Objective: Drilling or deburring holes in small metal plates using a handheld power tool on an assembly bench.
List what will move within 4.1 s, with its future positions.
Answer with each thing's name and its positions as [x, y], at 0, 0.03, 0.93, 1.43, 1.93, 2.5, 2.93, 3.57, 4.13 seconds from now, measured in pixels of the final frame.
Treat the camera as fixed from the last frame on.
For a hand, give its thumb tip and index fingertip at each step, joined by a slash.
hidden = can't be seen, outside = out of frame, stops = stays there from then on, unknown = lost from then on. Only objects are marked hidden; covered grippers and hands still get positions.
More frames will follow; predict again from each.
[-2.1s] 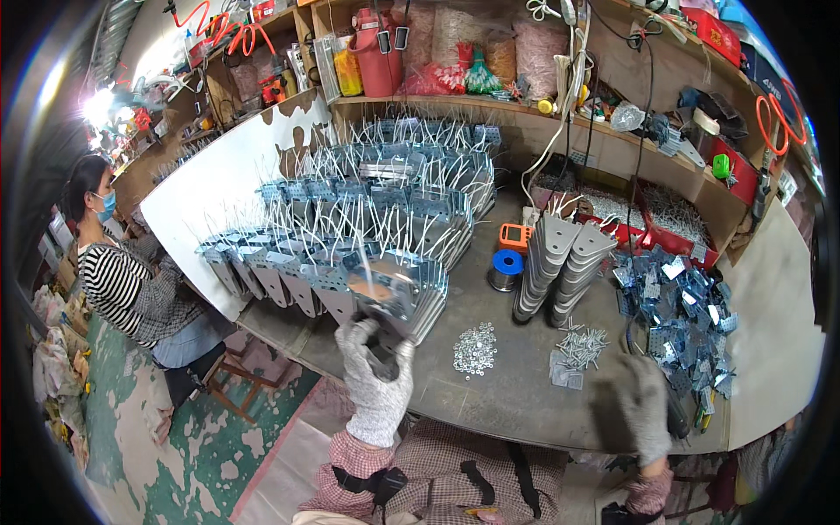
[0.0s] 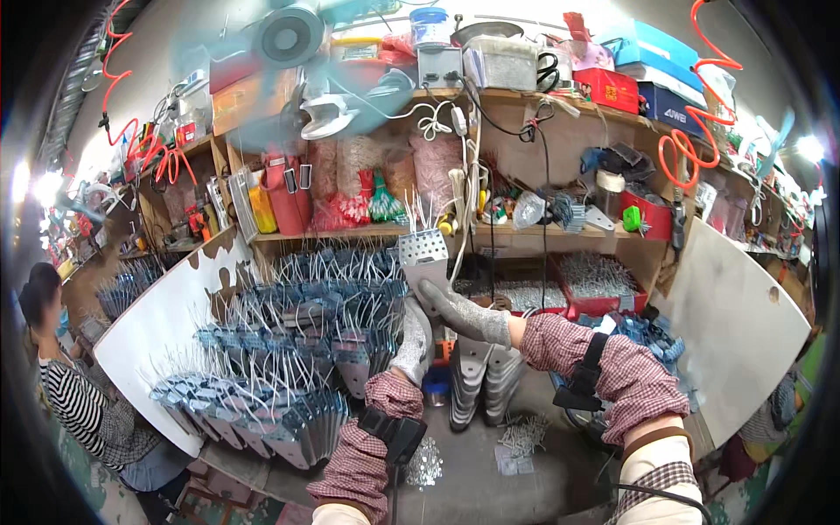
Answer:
grey triangular plate assembly with perforated brackets and wires: [425, 262] [422, 261] [424, 269] [419, 277] [416, 282] [419, 293] [416, 296] [423, 296] [428, 291]
left hand: [405, 288]/[421, 281] [406, 285]/[422, 279] [422, 296]/[436, 298] [413, 301]/[434, 306] [418, 301]/[438, 306] [416, 306]/[433, 312] [411, 315]/[428, 321] [416, 319]/[422, 329] [428, 318]/[443, 327]
right hand: [418, 291]/[414, 285] [418, 288]/[411, 287] [424, 280]/[413, 303] [418, 286]/[408, 311] [416, 297]/[418, 318] [420, 303]/[410, 328] [421, 286]/[441, 282] [427, 289]/[423, 269] [433, 281]/[434, 265]

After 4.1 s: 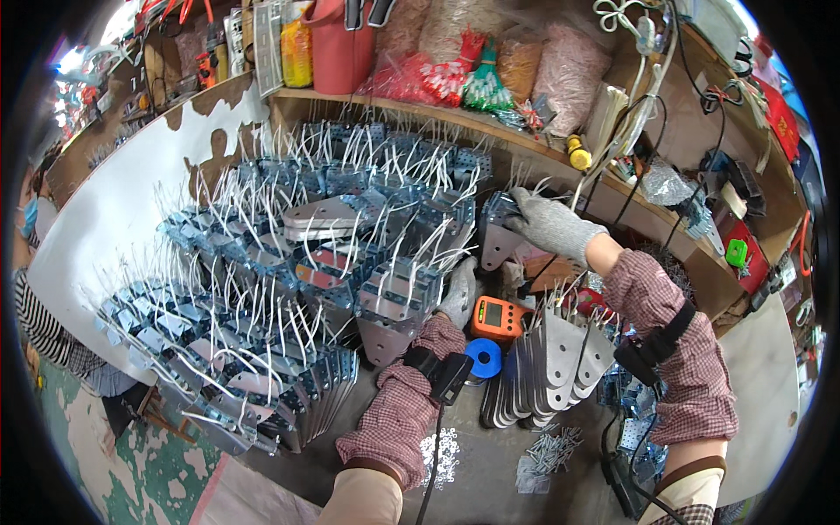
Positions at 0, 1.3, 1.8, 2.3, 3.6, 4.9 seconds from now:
grey triangular plate assembly with perforated brackets and wires: [500, 231] [494, 209] [494, 211] [491, 210] stops
left hand: [480, 259]/[491, 275] [489, 243]/[496, 255] [492, 248]/[499, 259] [492, 251]/[498, 260] [500, 261]/[504, 266] [613, 389]/[622, 326]
right hand: [513, 222]/[518, 199] [496, 197]/[503, 186] [500, 203]/[499, 179] [499, 199]/[495, 179] [507, 202]/[494, 175] [605, 366]/[619, 342]

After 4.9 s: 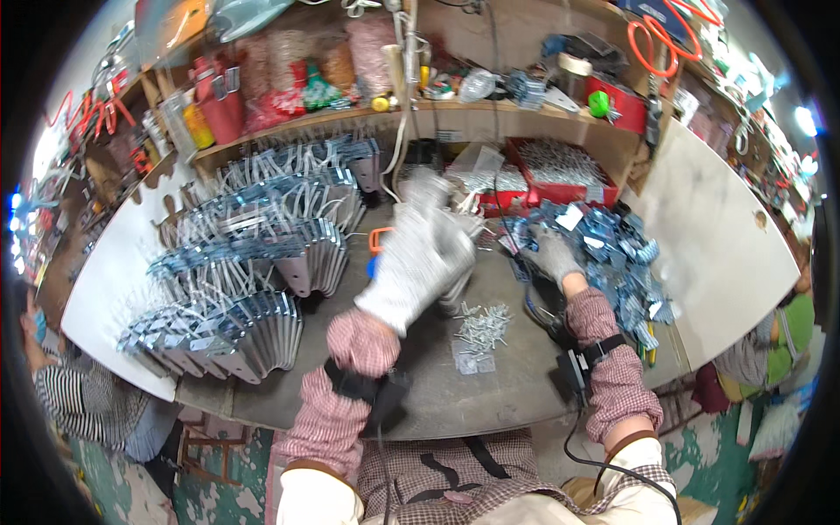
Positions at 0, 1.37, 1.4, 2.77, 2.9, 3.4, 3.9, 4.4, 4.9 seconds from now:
grey triangular metal plate with white wires: [440, 217] [461, 403] [460, 402] [464, 402] stops
blue perforated metal bracket: hidden [486, 398] [486, 398] [489, 399] [487, 385] [493, 386] [498, 383] [488, 385] [489, 378]
left hand: [464, 236]/[447, 188] [476, 429]/[470, 370] [478, 428]/[471, 369] [472, 424]/[467, 370] [472, 415]/[467, 361] [476, 413]/[466, 356] [477, 416]/[465, 360] [480, 417]/[472, 353] [480, 416]/[477, 359]
right hand: [526, 251]/[533, 226] [509, 353]/[508, 338] [508, 348]/[509, 332] [489, 360]/[480, 349] [498, 358]/[493, 345] [513, 382]/[511, 371] [509, 372]/[505, 359] [500, 376]/[492, 361] [495, 408]/[486, 397]

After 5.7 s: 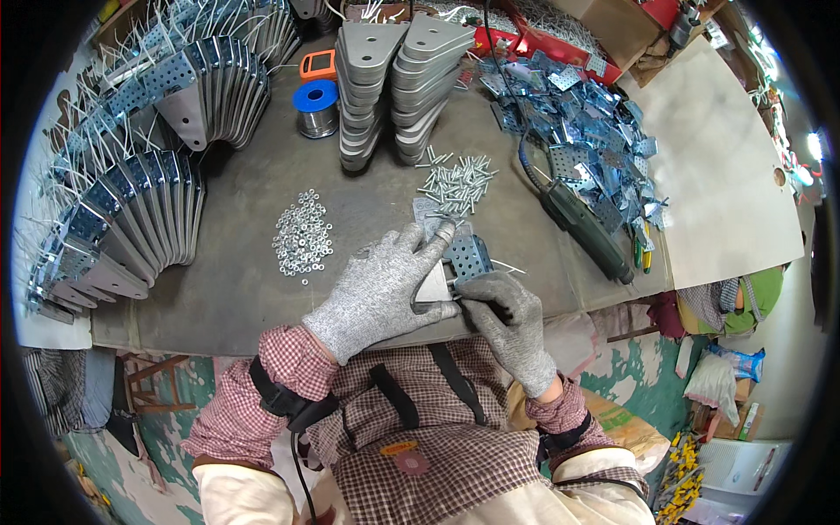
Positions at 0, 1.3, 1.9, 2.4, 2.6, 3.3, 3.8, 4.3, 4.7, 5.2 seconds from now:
grey triangular metal plate with white wires: [432, 281] [530, 273] [507, 280] [480, 288] [449, 305] [441, 313] [432, 300] [423, 297] [422, 304] [422, 305]
blue perforated metal bracket: [470, 259] [521, 244] [499, 231] [473, 217] [444, 234] [446, 246] [433, 257] [421, 263] stops
blue perforated metal bracket: hidden hidden [422, 253] [466, 236] [425, 251] [428, 252] [418, 255] [407, 261] stops
dark green electric screwdriver: [585, 232] [585, 232] [585, 232] [585, 232] [585, 232] [585, 232] [577, 223] [545, 243] [531, 252] [531, 250]
left hand: [453, 313]/[446, 226] [494, 117]/[480, 102] [408, 249]/[428, 226] [451, 252]/[463, 189] [409, 252]/[422, 207] [407, 262]/[414, 227] [436, 327]/[411, 266] [427, 335]/[404, 267] [437, 338]/[406, 270] [435, 339]/[405, 269]
right hand: [473, 302]/[466, 289] [524, 299]/[536, 262] [564, 132]/[562, 112] [475, 275]/[450, 233] [449, 290]/[432, 239] [428, 306]/[426, 261] [587, 248]/[604, 218] [603, 227]/[580, 202] [586, 226]/[572, 207] [586, 226]/[570, 210]

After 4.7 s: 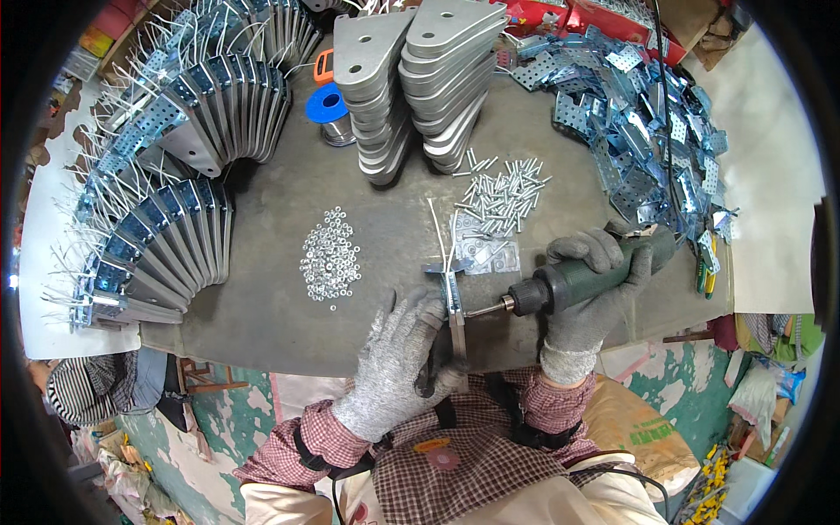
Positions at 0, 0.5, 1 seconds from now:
left hand: [469, 367]/[441, 293] [467, 367]/[440, 292] [355, 266]/[350, 244]

